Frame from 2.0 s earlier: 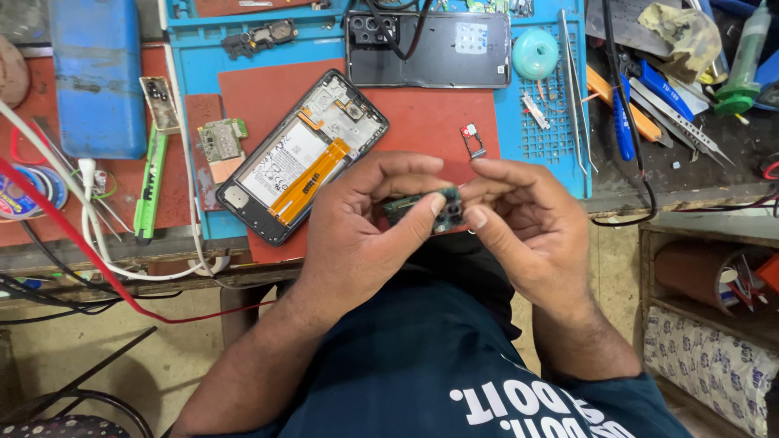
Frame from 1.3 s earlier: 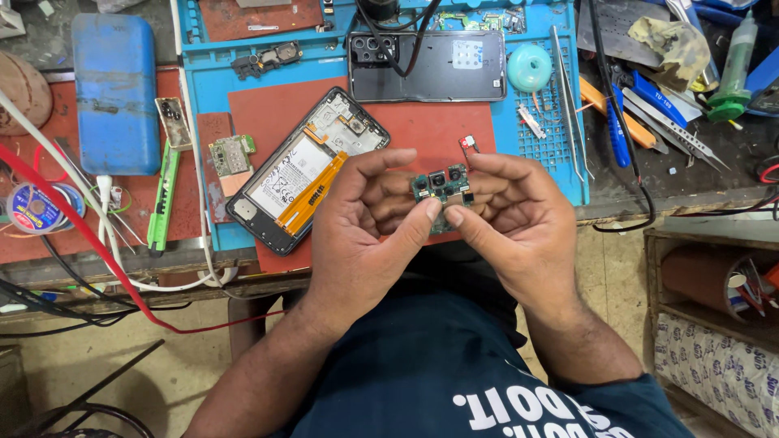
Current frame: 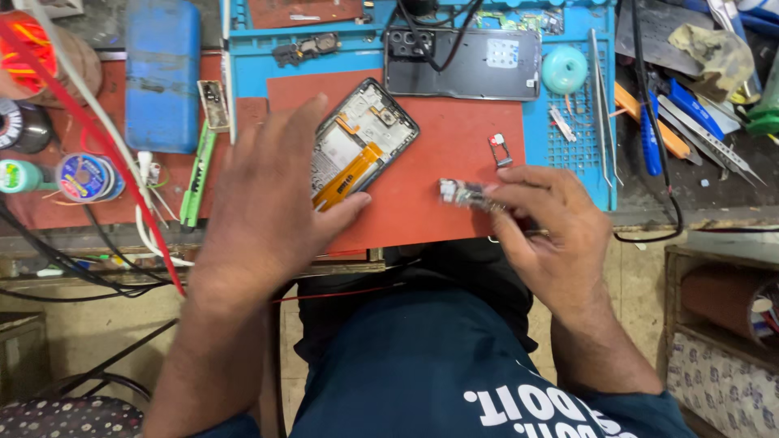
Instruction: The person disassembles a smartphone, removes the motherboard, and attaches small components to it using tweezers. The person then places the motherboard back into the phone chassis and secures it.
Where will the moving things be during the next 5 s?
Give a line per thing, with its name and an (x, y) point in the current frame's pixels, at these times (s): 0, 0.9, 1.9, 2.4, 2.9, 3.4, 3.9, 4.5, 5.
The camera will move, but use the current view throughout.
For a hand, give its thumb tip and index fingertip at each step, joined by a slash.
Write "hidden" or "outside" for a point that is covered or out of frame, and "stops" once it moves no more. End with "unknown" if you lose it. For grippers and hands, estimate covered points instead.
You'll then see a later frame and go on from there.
open smartphone chassis with orange flex cable: (355, 144) (398, 218) (406, 210) (402, 210) (399, 213) (400, 215) (447, 290) (454, 320) (442, 341)
green motherboard with cameras: (469, 195) (493, 142) (434, 146) (430, 146) (430, 151) (426, 153) (457, 241) (456, 274) (439, 281)
left hand: (362, 201)/(320, 97) (401, 212)/(394, 163) (413, 208)/(402, 152) (412, 207)/(397, 141) (414, 210)/(396, 138) (412, 213)/(394, 141) (443, 303)/(420, 203) (439, 288)/(435, 248) (453, 299)/(445, 253)
right hand: (495, 205)/(496, 191) (515, 168)/(521, 131) (476, 144)/(479, 130) (474, 136)/(473, 127) (468, 137)/(470, 130) (466, 142)/(465, 125) (487, 244)/(475, 205) (474, 279)/(485, 233) (462, 288)/(464, 265)

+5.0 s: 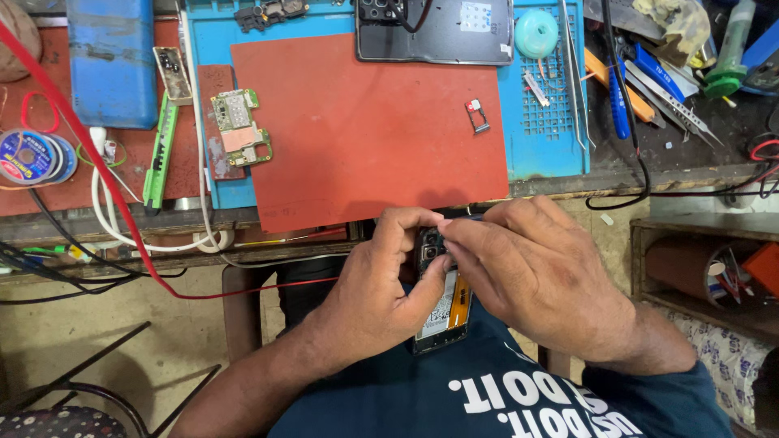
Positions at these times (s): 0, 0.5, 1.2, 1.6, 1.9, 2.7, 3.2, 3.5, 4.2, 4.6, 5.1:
open smartphone chassis with orange flex cable: (441, 294) (440, 293) (430, 287) (430, 287) (433, 288) (444, 285) (448, 282) (447, 285) (458, 294) (463, 289) (461, 299)
green motherboard with cameras: (431, 246) (428, 246) (423, 238) (417, 236) (419, 239) (451, 240) (460, 239) (463, 244) (477, 258) (479, 255) (482, 263)
long curved-tip steel tweezers: (576, 75) (576, 75) (576, 75) (576, 75) (576, 75) (602, 60) (639, 195) (615, 245) (614, 263) (620, 257) (618, 255)
left hand: (445, 264)/(435, 219) (439, 261)/(428, 216) (432, 254)/(422, 209) (430, 253)/(420, 210) (432, 256)/(423, 212) (438, 240)/(444, 214) (452, 238)/(454, 214) (454, 243)/(459, 216) (462, 258)/(467, 229) (459, 252)/(470, 225) (465, 260)/(471, 233)
right hand: (454, 251)/(456, 224) (451, 260)/(446, 231) (451, 250)/(443, 222) (464, 259)/(432, 229) (460, 258)/(427, 229) (603, 92)/(614, 88) (593, 231)/(609, 184) (534, 243)/(568, 240) (532, 261)/(561, 257) (536, 257)/(565, 257) (538, 260)/(568, 248)

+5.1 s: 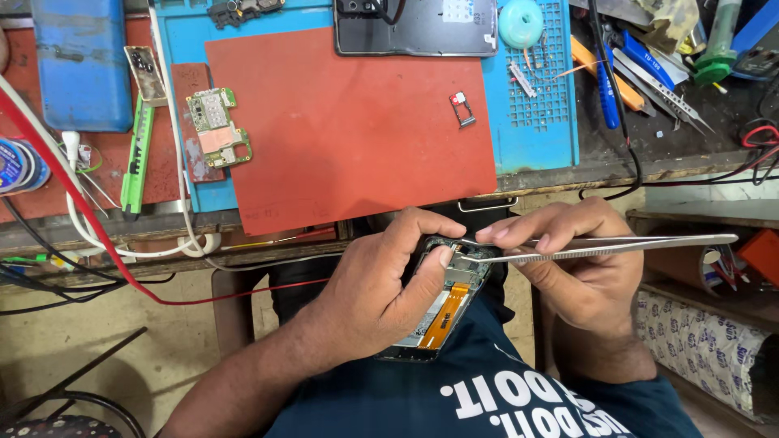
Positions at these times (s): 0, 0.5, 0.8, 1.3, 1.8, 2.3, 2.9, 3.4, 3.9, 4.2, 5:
open smartphone chassis with orange flex cable: (441, 299) (436, 297) (417, 300) (399, 226) (365, 242) (338, 254) (405, 276) (418, 269) (415, 265) (416, 264) (418, 258)
green motherboard with cameras: (463, 260) (456, 256) (427, 253) (404, 208) (356, 201) (319, 195) (397, 225) (418, 230) stops
long curved-tip steel tweezers: (601, 249) (592, 219) (607, 220) (527, 195) (528, 120) (425, 164) (548, 108) (571, 113) stops
left hand: (445, 258)/(451, 230) (436, 249)/(446, 227) (410, 247)/(421, 225) (407, 257)/(392, 172) (396, 219)/(411, 83) (335, 234)/(275, 142) (405, 267)/(379, 175) (413, 253)/(409, 208) (412, 247)/(408, 212) (412, 246)/(407, 214) (402, 254)/(407, 200)
right hand: (520, 256)/(551, 243) (523, 237)/(552, 218) (558, 245)/(574, 242) (525, 185)/(481, 171) (464, 143)/(448, 128) (432, 143)/(425, 113) (527, 154)/(539, 128) (438, 250)/(432, 220) (433, 246)/(428, 216) (433, 246)/(432, 209) (420, 252)/(433, 206)

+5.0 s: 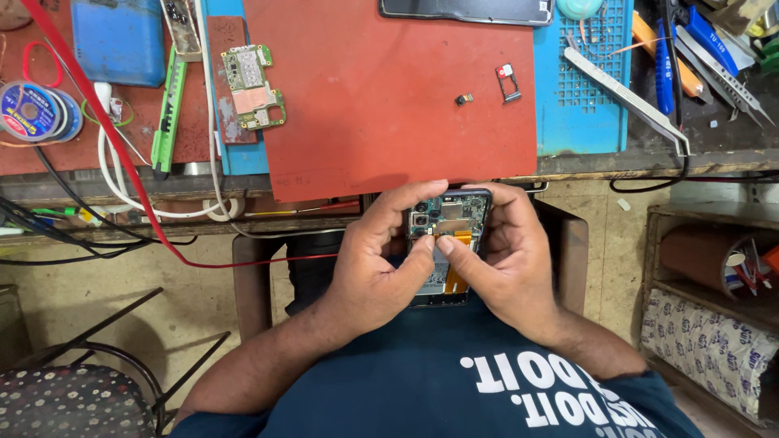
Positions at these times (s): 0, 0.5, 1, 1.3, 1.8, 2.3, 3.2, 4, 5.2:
open smartphone chassis with orange flex cable: (446, 248) (449, 245) (438, 247) (428, 252) (424, 259) (424, 270) (430, 276) stops
green motherboard with cameras: (448, 215) (455, 216) (444, 214) (430, 215) (427, 211) (428, 220) (435, 227) (435, 229) (421, 228)
tiny front camera module: (464, 99) (464, 99) (464, 99) (464, 99) (453, 104) (467, 114) (473, 217) (438, 212) (429, 217)
left hand: (429, 243)/(440, 186) (432, 246)/(448, 187) (424, 237)/(435, 188) (415, 239)/(423, 189) (416, 231)/(420, 189) (427, 227)/(419, 202) (417, 221)/(432, 205) (428, 223)/(433, 205) (421, 222)/(432, 209)
right hand: (447, 242)/(465, 194) (445, 235)/(468, 189) (442, 241)/(460, 196) (489, 179)/(507, 137) (472, 114)/(451, 84) (493, 126)/(481, 108) (492, 225)/(496, 216) (454, 223)/(463, 211) (436, 226)/(444, 216)

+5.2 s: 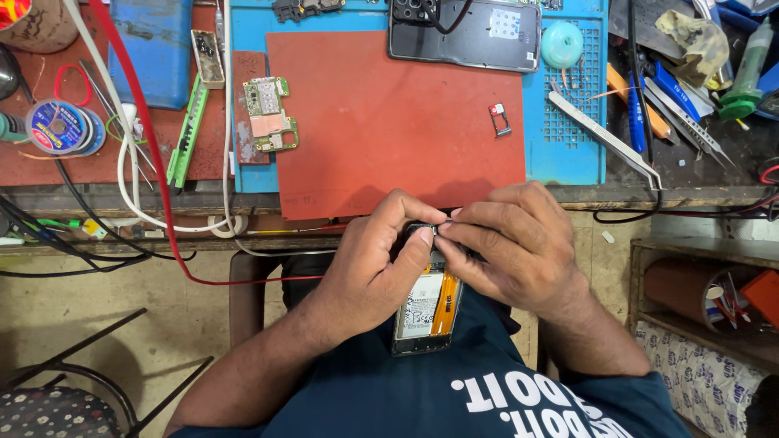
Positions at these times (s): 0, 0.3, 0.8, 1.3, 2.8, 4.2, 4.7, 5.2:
open smartphone chassis with orange flex cable: (430, 290) (430, 290) (436, 289) (439, 281) (473, 167) stops
green motherboard with cameras: (425, 242) (425, 242) (444, 244) (443, 234) (438, 116) stops
left hand: (427, 235)/(437, 223) (427, 233)/(439, 220) (437, 239)/(443, 222) (432, 221)/(437, 211) outside unknown
right hand: (440, 239)/(449, 229) (443, 232)/(455, 228) (463, 239)/(465, 220) (466, 245)/(477, 198) outside unknown

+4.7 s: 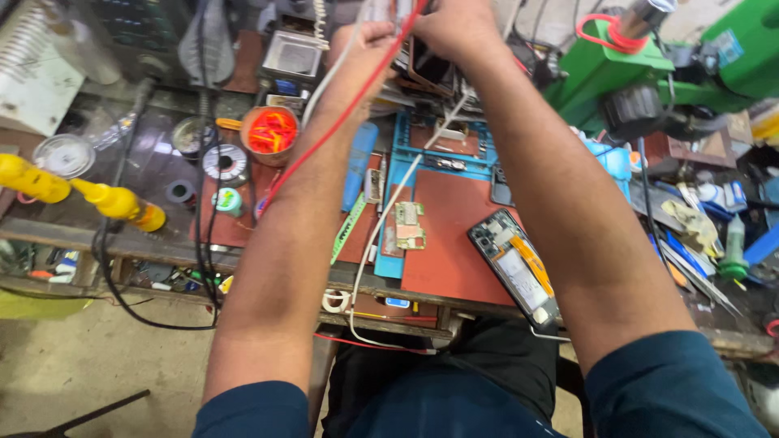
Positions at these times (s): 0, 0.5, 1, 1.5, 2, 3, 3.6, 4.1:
open smartphone chassis with orange flex cable: (515, 270) (515, 270) (491, 256) (481, 292) (485, 276) (485, 260) (482, 263) (484, 270)
green motherboard with cameras: (495, 234) (495, 234) (476, 230) (466, 265) (478, 242) (473, 229) (474, 231) (475, 240)
straight pointed steel tweezers: (701, 279) (701, 279) (701, 279) (701, 279) (701, 279) (727, 274) (624, 267) (582, 230)
left hand: (402, 33)/(399, 24) (397, 55)/(388, 53) (488, 308)/(480, 287) (486, 311)/(482, 288) (506, 265)/(488, 203) (497, 246)/(492, 204) (502, 233)/(493, 219) (496, 244)/(505, 212)
right hand: (400, 14)/(415, 5) (505, 131)/(496, 121) (494, 289)/(528, 236) (500, 327)/(544, 263) (682, 287)/(684, 279) (720, 284)/(729, 277) (583, 284)/(600, 279) (546, 248)/(563, 238)

